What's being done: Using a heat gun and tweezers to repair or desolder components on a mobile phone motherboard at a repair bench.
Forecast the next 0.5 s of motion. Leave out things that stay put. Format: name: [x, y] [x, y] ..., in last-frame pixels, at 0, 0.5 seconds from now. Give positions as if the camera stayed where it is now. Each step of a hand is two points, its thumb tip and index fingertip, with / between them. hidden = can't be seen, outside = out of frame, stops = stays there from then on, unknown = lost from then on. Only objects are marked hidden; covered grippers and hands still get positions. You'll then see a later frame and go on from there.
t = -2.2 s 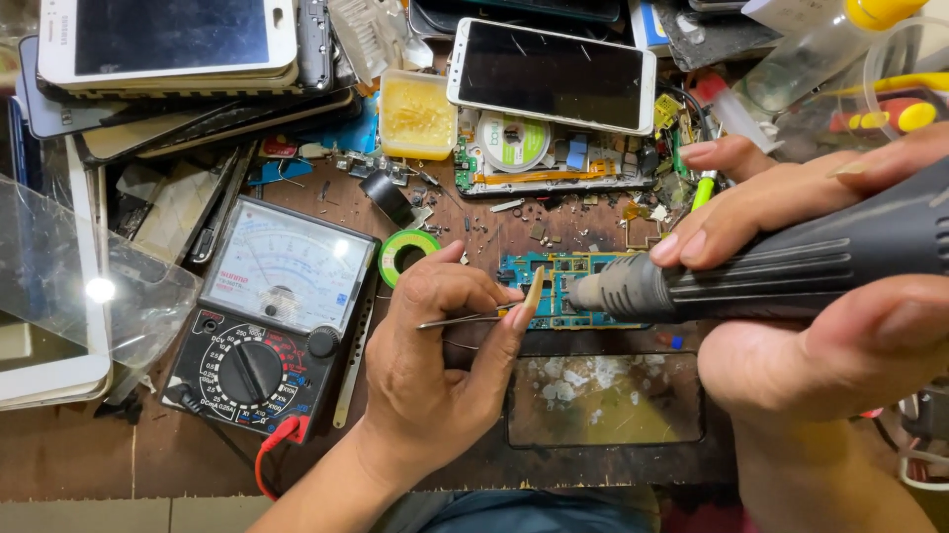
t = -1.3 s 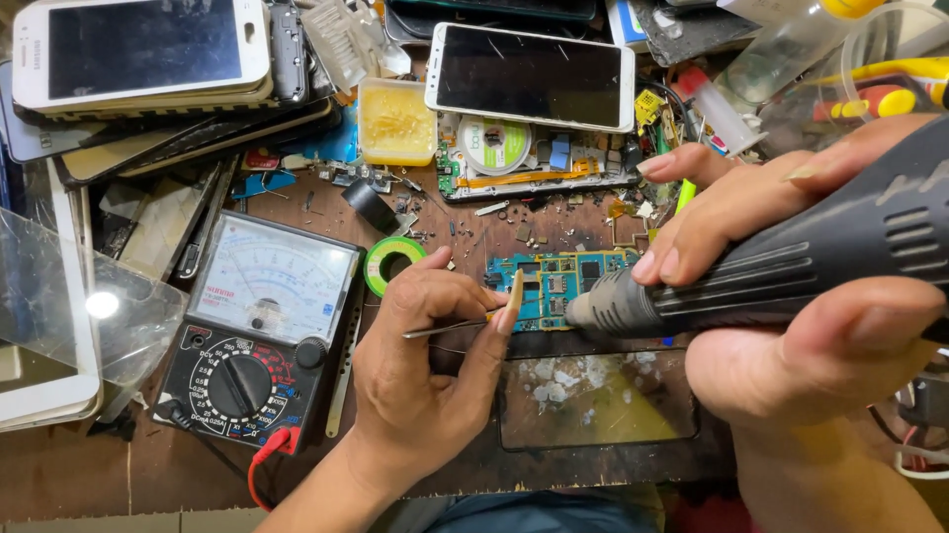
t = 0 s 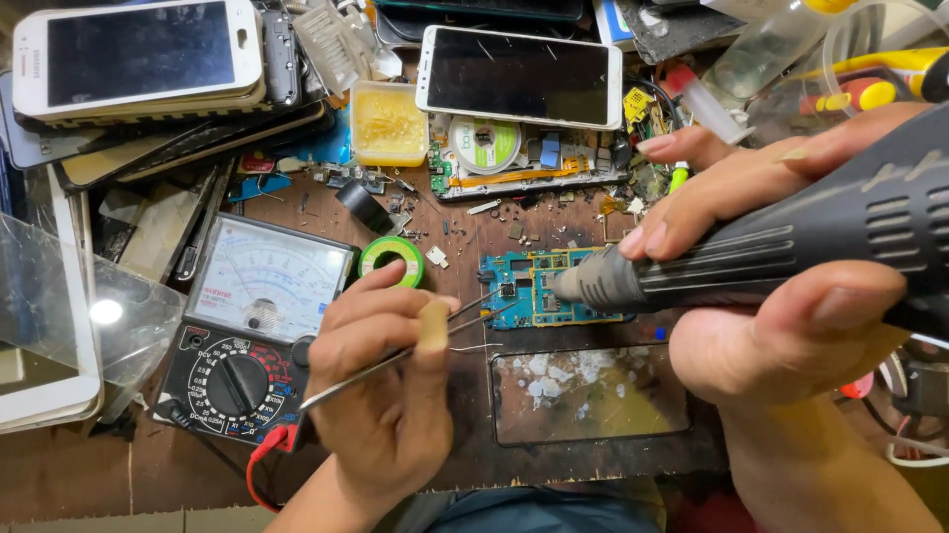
black hot air gun: [771, 244] [784, 277]
metal tweezers: [403, 352] [434, 500]
left hand: [428, 344]/[418, 342] [484, 495]/[469, 513]
right hand: [858, 271]/[814, 147] [868, 310]/[811, 157]

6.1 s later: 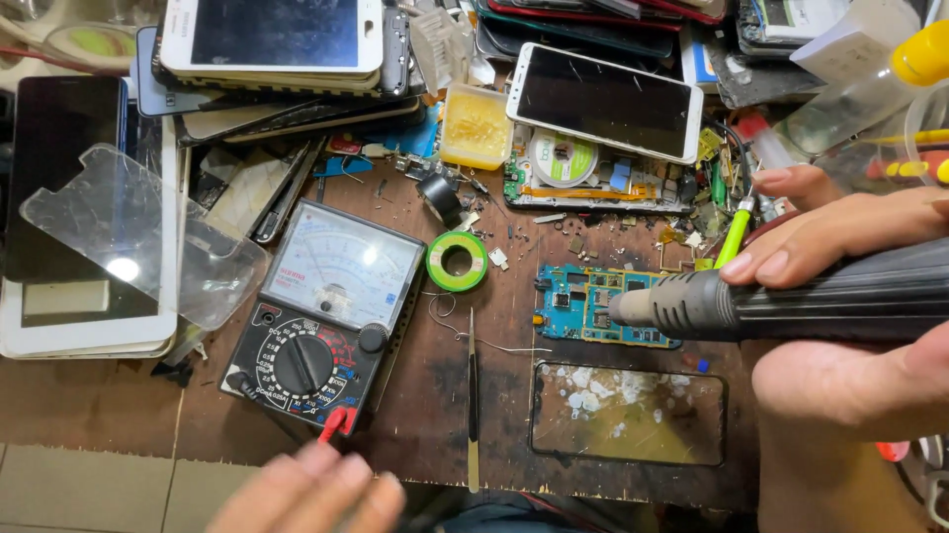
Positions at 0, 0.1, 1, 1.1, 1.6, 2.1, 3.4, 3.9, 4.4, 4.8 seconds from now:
black hot air gun: [801, 301] [804, 298] [840, 305] [839, 308] [887, 316] [879, 314] [889, 303] [888, 310] [877, 306] [870, 315]
metal tweezers: [473, 397] [473, 397] [473, 397] [473, 397] [495, 405] [479, 451] [535, 300] [534, 301] [540, 298] [542, 299]
black analog multimeter: [325, 315] [325, 315] [335, 265] stops
right hand: outside/[798, 278] outside/[804, 276] outside/[873, 245] outside/[803, 292] outside outside/[945, 217] outside outside/[927, 232] outside outside/[930, 235]

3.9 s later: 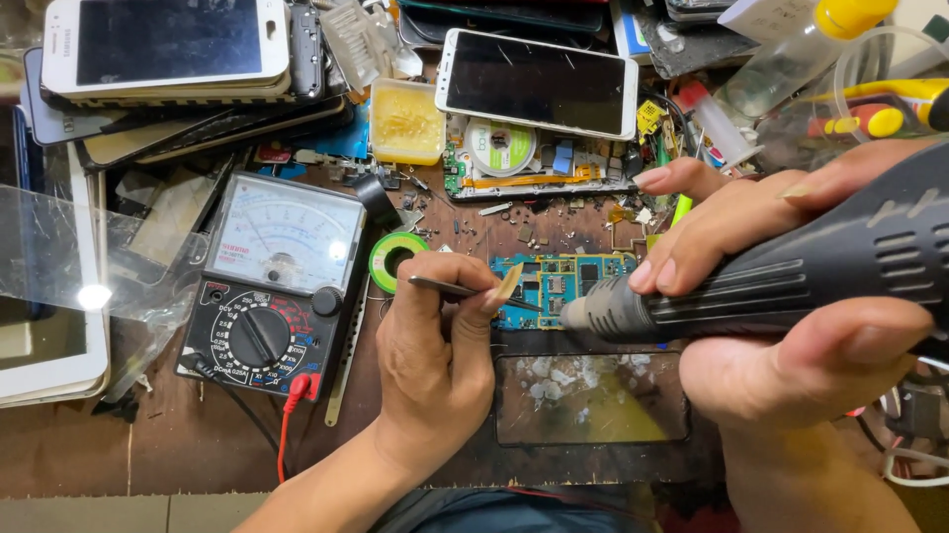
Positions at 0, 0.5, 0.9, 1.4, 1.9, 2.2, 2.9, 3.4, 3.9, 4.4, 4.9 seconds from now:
black hot air gun: [778, 274] [771, 270] [762, 280] [761, 277] [777, 263] [795, 259] [732, 289] [734, 279] [731, 272] [730, 282] [734, 281]
metal tweezers: [472, 293] [478, 290] [480, 290] [482, 290] [461, 283] [457, 280] [452, 285] [466, 288] [476, 288] [487, 297] [497, 302]
left hand: [483, 286]/[479, 286] [492, 284]/[486, 287] [494, 283]/[487, 289] [494, 283]/[487, 289] [476, 276]/[466, 273] [471, 275]/[468, 262] [464, 278]/[460, 275] [477, 279]/[472, 284] [486, 281]/[481, 285] [498, 290]/[490, 293] [507, 295]/[500, 294]
right hand: [889, 313]/[820, 188] [899, 295]/[842, 184] [887, 317]/[823, 191] [881, 308]/[819, 182] [866, 281]/[824, 175] [877, 301]/[803, 185] [874, 330]/[808, 195] [862, 296]/[755, 163] [873, 281]/[752, 191] [887, 316]/[807, 160] [864, 301]/[805, 185]

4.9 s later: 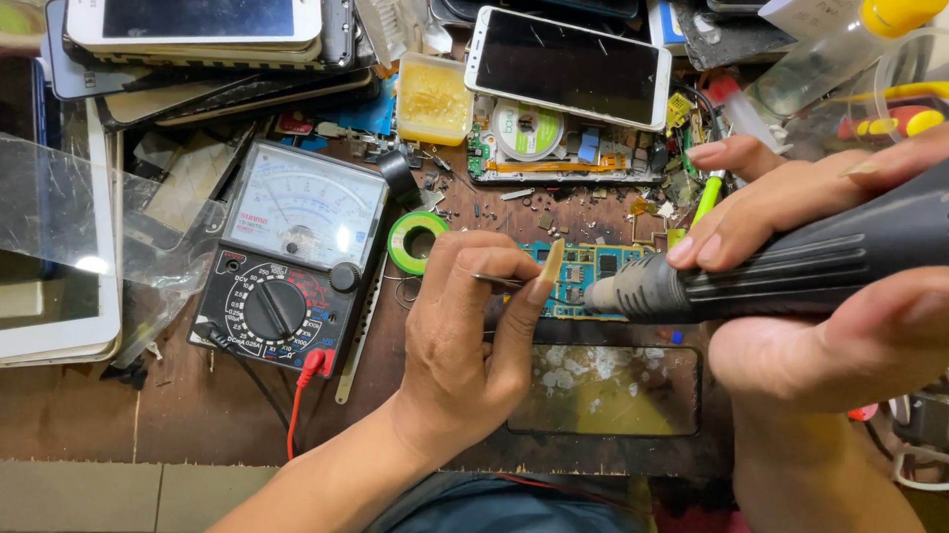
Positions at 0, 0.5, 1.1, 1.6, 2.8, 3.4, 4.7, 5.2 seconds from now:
black hot air gun: [783, 268] [792, 265] [811, 269] [815, 259] [808, 264] [809, 265] [800, 268] [799, 260]
right hand: [938, 287]/[860, 174] outside/[888, 114] outside/[881, 173] outside/[881, 162] outside/[879, 174] outside/[882, 177] outside/[875, 184] outside/[884, 130]

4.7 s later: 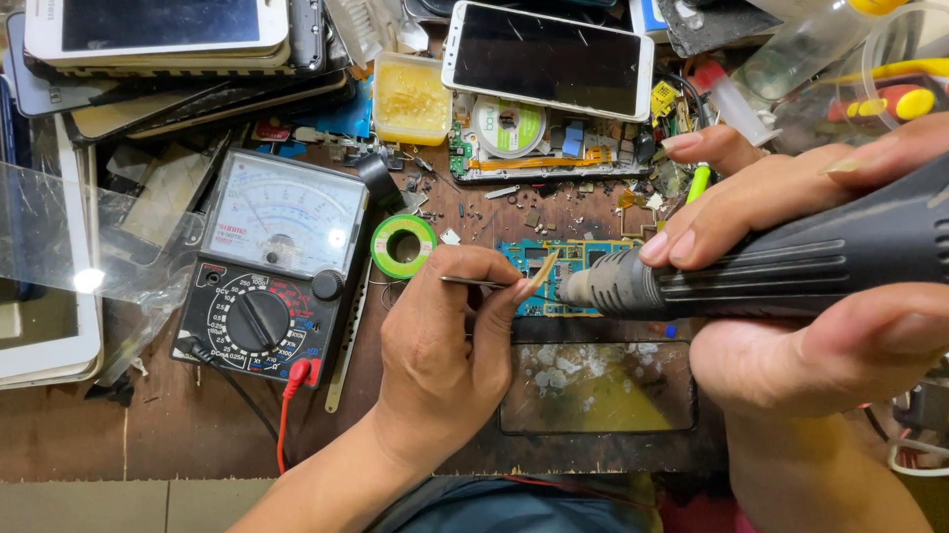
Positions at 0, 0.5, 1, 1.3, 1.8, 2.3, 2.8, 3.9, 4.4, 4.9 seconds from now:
black hot air gun: [774, 266] [777, 257] [776, 258] [788, 251] [826, 234] [847, 221] [843, 235] [745, 269] [733, 277] [740, 279]
metal tweezers: [497, 286] [497, 288] [501, 290] [502, 290] [497, 290] [498, 290] [499, 292] [467, 274] stops
left hand: [515, 281]/[505, 280] [513, 281]/[506, 280] [512, 282]/[508, 282] [517, 282]/[509, 282] [514, 281]/[508, 284] [517, 283]/[511, 286] [521, 286]/[511, 285] [489, 270]/[478, 273] stops
right hand: [932, 317]/[853, 174] [936, 278]/[862, 116] [941, 284]/[856, 160] [944, 262]/[869, 126] [910, 248]/[866, 111] [908, 250]/[864, 107] outside/[855, 122] [895, 290]/[756, 194] [886, 321]/[804, 153] [890, 317]/[821, 178]

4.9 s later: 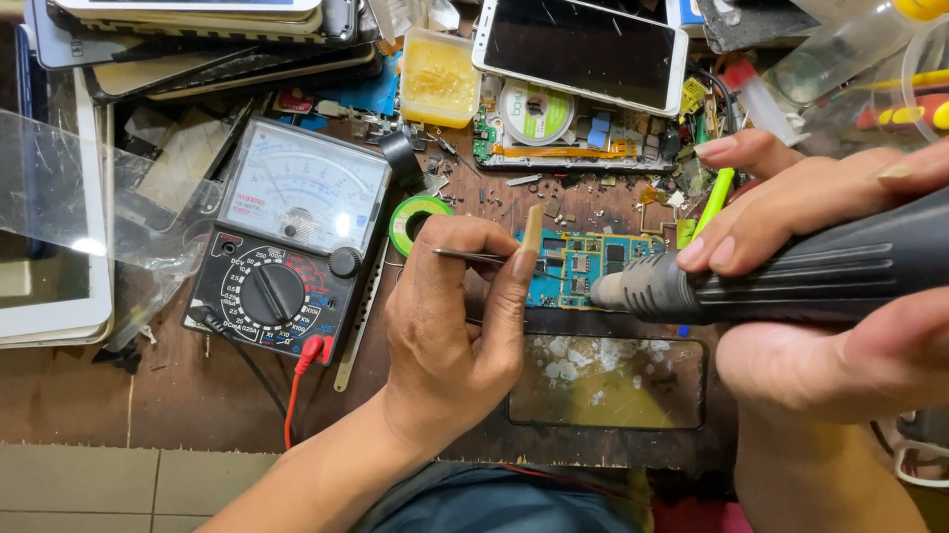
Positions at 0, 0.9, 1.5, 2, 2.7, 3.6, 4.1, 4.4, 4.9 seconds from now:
black hot air gun: [786, 274] [790, 268] [801, 269] [854, 256] outside outside [936, 223] [929, 237] [928, 252]
metal tweezers: [495, 259] [500, 260] [497, 259] [501, 262] [458, 250] [316, 78] [353, 52] [367, 63] [368, 66]
left hand: [517, 256]/[504, 262] [521, 256]/[508, 259] [520, 257]/[508, 259] [524, 257]/[513, 259] [479, 244]/[460, 239] [351, 52]/[299, 65] [381, 29]/[347, 48] [395, 50]/[366, 65] [396, 52]/[363, 70]
right hand: outside/[875, 176] outside/[776, 240] outside/[856, 143] outside/[926, 167] outside/[901, 151] outside outside outside outside

